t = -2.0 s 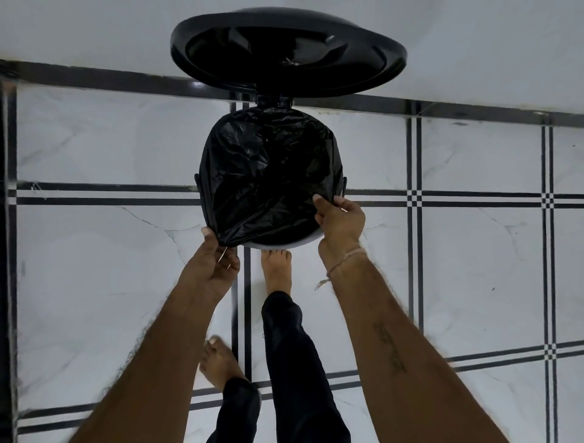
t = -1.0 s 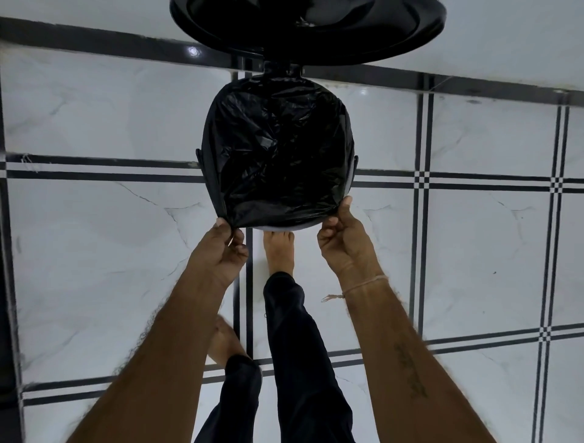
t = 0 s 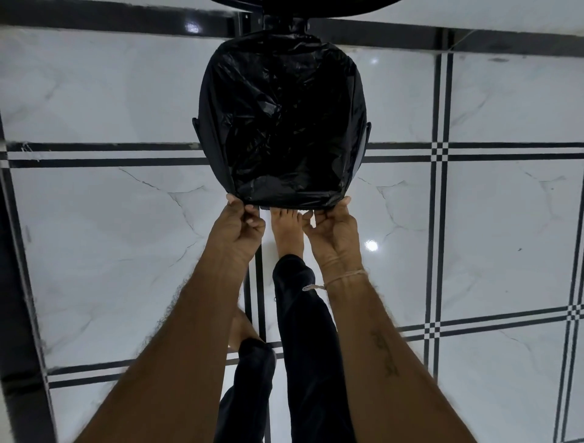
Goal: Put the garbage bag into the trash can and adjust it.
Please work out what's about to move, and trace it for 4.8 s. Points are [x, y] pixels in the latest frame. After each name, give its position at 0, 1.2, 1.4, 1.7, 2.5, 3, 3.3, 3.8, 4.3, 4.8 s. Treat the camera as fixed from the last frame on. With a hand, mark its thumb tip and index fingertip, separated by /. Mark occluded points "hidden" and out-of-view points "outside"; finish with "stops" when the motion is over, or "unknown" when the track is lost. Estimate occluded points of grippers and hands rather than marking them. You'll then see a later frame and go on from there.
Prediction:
left hand: [240, 194]/[243, 192] [209, 155]/[226, 161] [208, 158]/[226, 163] [212, 158]/[228, 165] [195, 108]/[201, 113] [194, 72]/[211, 96] [209, 62]/[220, 89] [222, 55]/[225, 79] [195, 54]/[215, 72] [199, 77]/[213, 99]
right hand: [336, 196]/[317, 191] [356, 148]/[358, 158] [370, 149]/[362, 162] [355, 160]/[349, 163] [366, 114]/[363, 124] [364, 65]/[346, 97] [349, 59]/[343, 81] [335, 66]/[333, 71] [368, 54]/[367, 68] [259, 100]/[267, 107]

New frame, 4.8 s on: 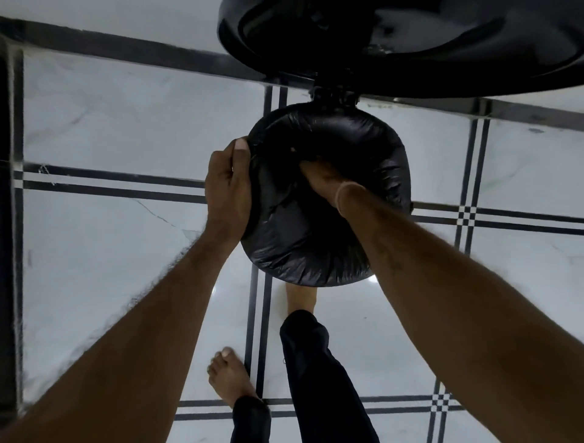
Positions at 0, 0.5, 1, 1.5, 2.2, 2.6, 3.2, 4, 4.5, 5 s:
left hand: [239, 143]/[251, 165] [240, 143]/[255, 169] [241, 142]/[247, 174] [240, 142]/[244, 177] [239, 142]/[241, 177] [238, 143]/[243, 177] [241, 142]/[243, 177] [228, 202]/[251, 207] [248, 248]/[268, 246] [281, 261]/[290, 251]
right hand: [294, 161]/[300, 163] [266, 179]/[267, 160] [282, 188]/[275, 185] [281, 222]/[283, 220] [326, 174]/[321, 171] [323, 193]/[333, 200] [278, 210]/[278, 218] [330, 248]/[335, 234] [379, 268]/[356, 264] [381, 259]/[359, 250]

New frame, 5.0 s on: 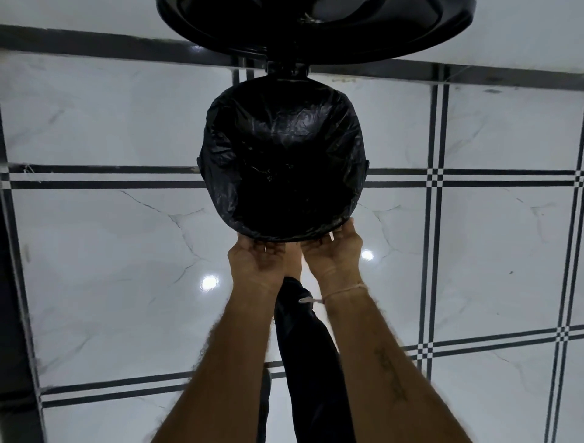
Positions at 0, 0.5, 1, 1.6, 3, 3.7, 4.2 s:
black trash can lid: [316, 18] [316, 18] [316, 18] [316, 18] [300, 39] [280, 162] [282, 168]
left hand: [255, 224]/[264, 216] [208, 189]/[226, 188] [200, 148]/[208, 158] [220, 87]/[230, 103] [111, 22]/[171, 26] [257, 203]/[207, 164] [263, 199]/[209, 154]
right hand: [343, 213]/[323, 207] [348, 188]/[334, 186] [362, 148]/[360, 158] [336, 83]/[327, 110] outside/[388, 16] [317, 179]/[351, 134] [324, 184]/[355, 142]

